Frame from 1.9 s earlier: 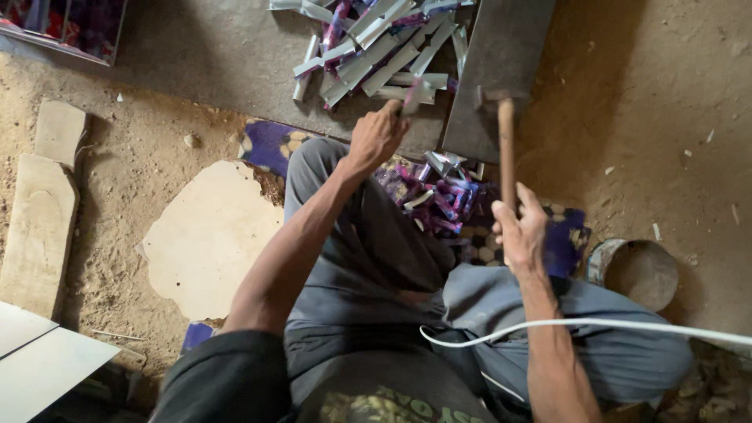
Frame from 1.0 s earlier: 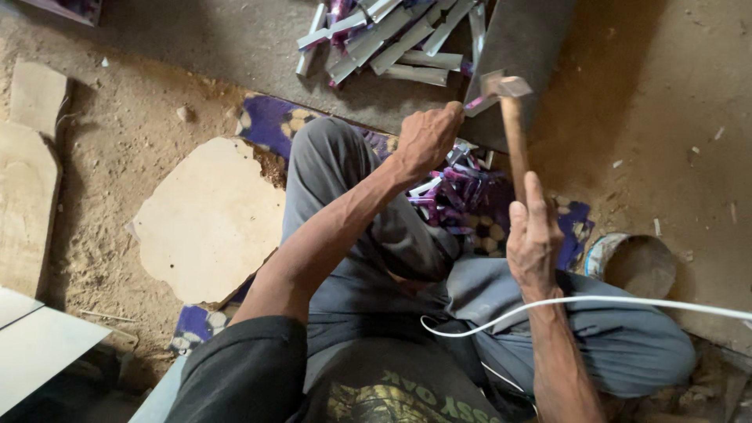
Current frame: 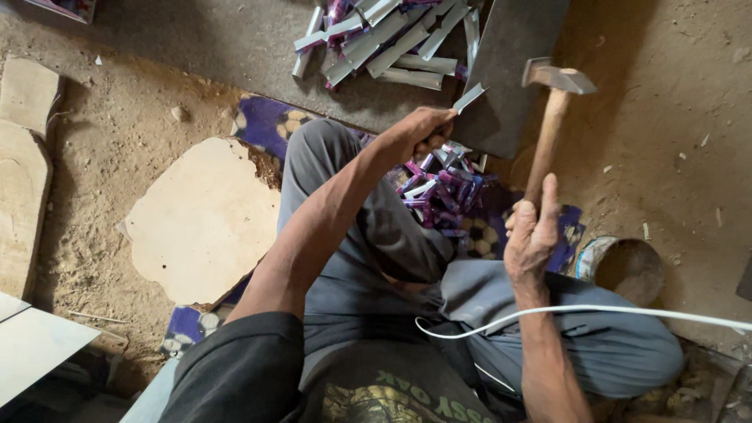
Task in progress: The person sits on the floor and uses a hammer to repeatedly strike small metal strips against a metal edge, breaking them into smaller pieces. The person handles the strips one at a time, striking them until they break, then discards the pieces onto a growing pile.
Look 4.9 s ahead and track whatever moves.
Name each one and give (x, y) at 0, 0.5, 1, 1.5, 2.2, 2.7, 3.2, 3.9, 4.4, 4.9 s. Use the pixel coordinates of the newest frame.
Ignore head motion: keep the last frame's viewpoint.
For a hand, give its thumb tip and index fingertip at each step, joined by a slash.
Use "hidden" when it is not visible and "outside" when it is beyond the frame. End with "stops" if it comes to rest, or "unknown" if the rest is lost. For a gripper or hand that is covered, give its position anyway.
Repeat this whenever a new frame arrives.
hammer with wooden handle: (548, 139) (497, 150) (509, 158) (505, 153) (505, 153) (505, 153) (537, 141) (583, 144) (513, 160) (546, 149)
purple and silver metal strip: (463, 103) (461, 107) (463, 104) (469, 214) (477, 220) (486, 181) (476, 115) (465, 106) (464, 106) (460, 118)
left hand: (453, 109)/(438, 135) (456, 110)/(444, 134) (440, 121)/(440, 123) (449, 218)/(454, 202) (470, 243)/(485, 212) (475, 189)/(480, 198) (465, 118)/(463, 139) (458, 122)/(460, 117) (455, 124)/(459, 118) (439, 111)/(446, 124)
right hand: (526, 206)/(547, 176) (499, 208)/(513, 180) (503, 189)/(510, 168) (458, 226)/(464, 207) (479, 228)/(467, 208) (503, 199)/(512, 175) (523, 201)/(549, 172) (555, 215)/(588, 185) (514, 218)/(530, 189) (525, 213)/(552, 187)

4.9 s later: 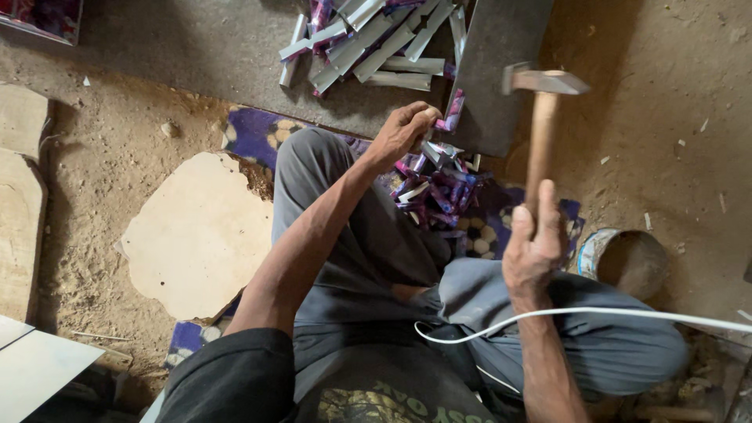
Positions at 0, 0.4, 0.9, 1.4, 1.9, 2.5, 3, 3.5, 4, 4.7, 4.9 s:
hammer with wooden handle: (541, 143) (533, 139) (522, 144) (523, 148) (527, 165) (516, 171) (531, 170) (509, 133) (506, 154) (504, 156) (499, 156)
purple and silver metal strip: (452, 116) (453, 114) (461, 119) (465, 119) (464, 118) (465, 129) (463, 112) (463, 110) (476, 139) (428, 150) (428, 150)
left hand: (431, 111)/(439, 123) (430, 111)/(437, 125) (444, 117)/(441, 118) (463, 122)/(448, 128) (454, 115)/(441, 127) (457, 135)/(446, 127) (456, 91)/(437, 118) (446, 95)/(431, 117) (463, 153)/(454, 140) (384, 67)/(383, 62) (409, 83)/(397, 88)
right hand: (523, 209)/(549, 182) (518, 206)/(541, 176) (514, 209)/(534, 179) (518, 208)/(536, 178) (522, 223)/(540, 194) (510, 226)/(528, 197) (519, 230)/(541, 206) (507, 194)/(521, 164) (503, 190)/(515, 163) (485, 212)/(510, 192) (482, 209)/(487, 208)

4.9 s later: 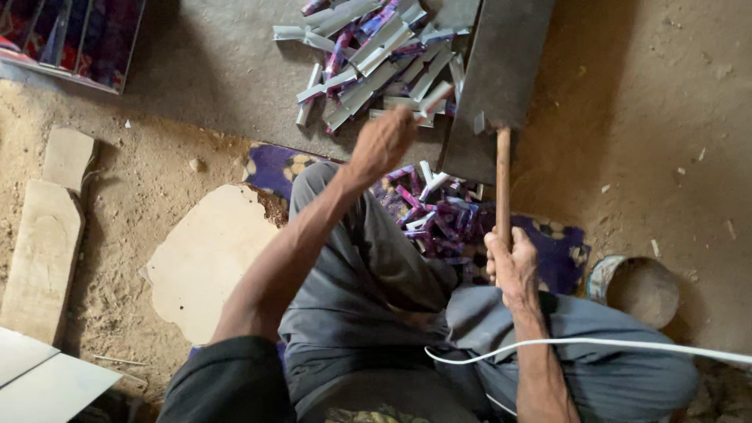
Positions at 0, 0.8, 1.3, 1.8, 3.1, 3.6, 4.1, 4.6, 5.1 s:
hammer with wooden handle: (503, 186) (494, 184) (516, 169) (519, 170) (495, 192) stops
red and silver metal strip: (431, 102) (461, 138) (466, 134) (465, 134) (464, 164) (458, 245) (467, 225) (477, 202) (462, 155)
left hand: (414, 120)/(404, 124) (454, 149)/(441, 155) (453, 150)/(442, 155) (452, 146)/(447, 154) (433, 172)/(430, 173) (450, 247)/(454, 234) (482, 267)/(489, 226) (471, 219)/(474, 198) (449, 151)/(456, 145)
right hand: (488, 236)/(493, 236) (507, 236)/(513, 236) (523, 223)/(519, 236) (525, 224)/(515, 236) (495, 216)/(504, 206) (450, 246)/(448, 239) (486, 238)/(470, 228) (490, 203)/(499, 190) (493, 218)/(510, 200)

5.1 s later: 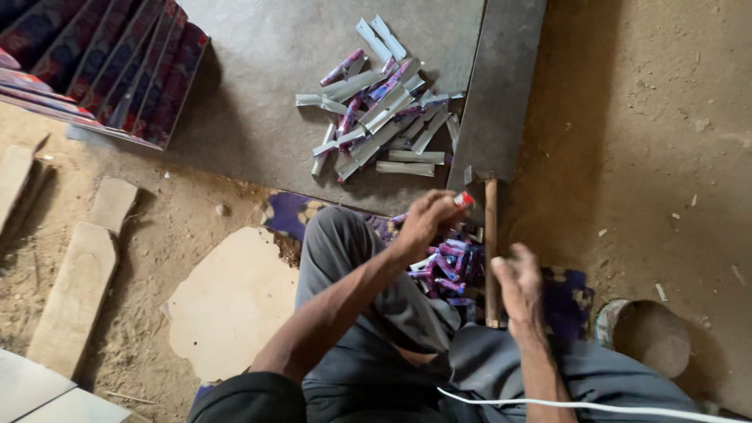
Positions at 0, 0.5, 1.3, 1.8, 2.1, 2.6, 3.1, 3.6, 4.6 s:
hammer with wooden handle: (491, 237) (541, 225) (552, 228) (502, 234) (517, 226) (519, 213) (512, 211) (502, 233) (511, 243)
red and silver metal strip: (463, 201) (467, 195) (459, 185) (456, 186) (454, 188) (460, 188) stops
left hand: (451, 197)/(458, 192) (458, 195)/(457, 207) (454, 197)/(455, 193) (447, 199)/(448, 199) (439, 195)/(446, 198) (458, 201)/(455, 197) (460, 192)/(453, 195) (458, 189)/(452, 194) (463, 179)/(445, 195)
right hand: (497, 261)/(513, 244) (539, 284)/(561, 254) (545, 289)/(566, 266) (515, 292)/(524, 265) (524, 286)/(539, 259) (522, 274)/(538, 246) (520, 271)/(530, 240) (519, 287)/(530, 257) (519, 300)/(531, 276)

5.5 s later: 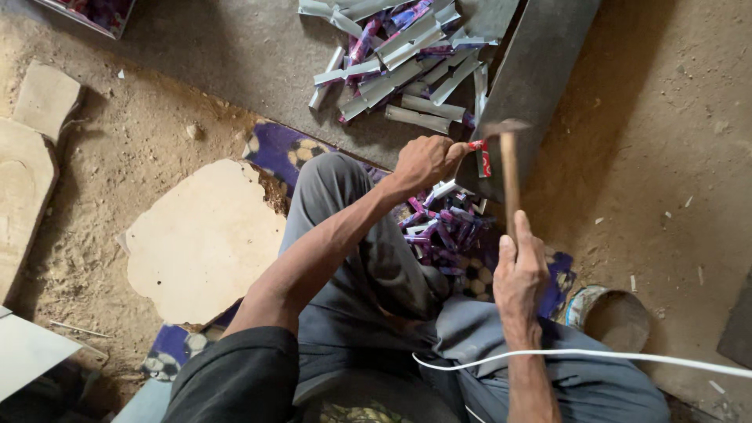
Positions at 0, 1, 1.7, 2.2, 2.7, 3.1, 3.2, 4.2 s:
hammer with wooden handle: (511, 186) (506, 191) (532, 205) (507, 197) (514, 194) (547, 195) (524, 192) (499, 203)
red and silver metal strip: (482, 153) (454, 236) stops
white-silver metal strip: hidden (418, 144) (470, 154) (471, 151) (473, 150) (468, 145) (468, 146) (465, 231)
left hand: (469, 145)/(447, 166) (400, 153)/(395, 148) (452, 169)/(445, 166) (455, 163)/(449, 162) (456, 162)/(449, 161) (455, 153)/(440, 175) (454, 154)/(442, 174) (445, 231)/(454, 216)
right hand: (509, 240)/(525, 215) (489, 258)/(509, 235) (509, 263)/(532, 241) (501, 251)/(516, 227) (505, 245)/(522, 220) (518, 249)/(540, 226) (507, 246)/(527, 222) (464, 240)/(478, 218)

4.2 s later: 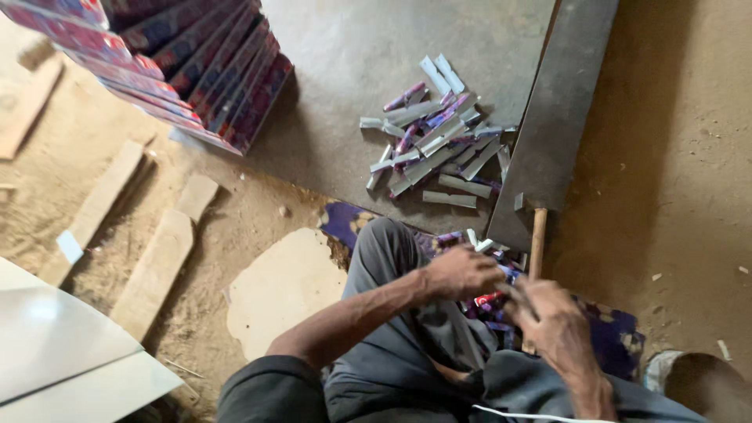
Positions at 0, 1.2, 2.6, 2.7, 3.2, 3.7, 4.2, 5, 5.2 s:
hammer with wooden handle: (536, 261) (536, 261) (601, 253) (582, 254) (560, 255) (563, 229) (552, 263) (551, 259) (561, 252)
white-silver metal strip: (515, 294) (521, 270) (510, 211) (510, 210) (513, 210) (516, 209) (511, 207) (516, 206) (519, 208)
left hand: (494, 294)/(501, 279) (519, 285)/(524, 287) (504, 221)/(502, 221) (503, 222)/(500, 223) (504, 220)/(498, 221) (511, 216)/(500, 218) (505, 215)/(501, 218) (506, 194)/(484, 211) (507, 197)/(483, 214)
right hand: (515, 303)/(526, 280) (540, 275)/(537, 261) (591, 316)/(614, 289) (578, 314)/(595, 288) (567, 312)/(579, 282) (572, 285)/(582, 253) (561, 317)/(574, 287) (565, 314)/(577, 288) (564, 305)/(577, 279)

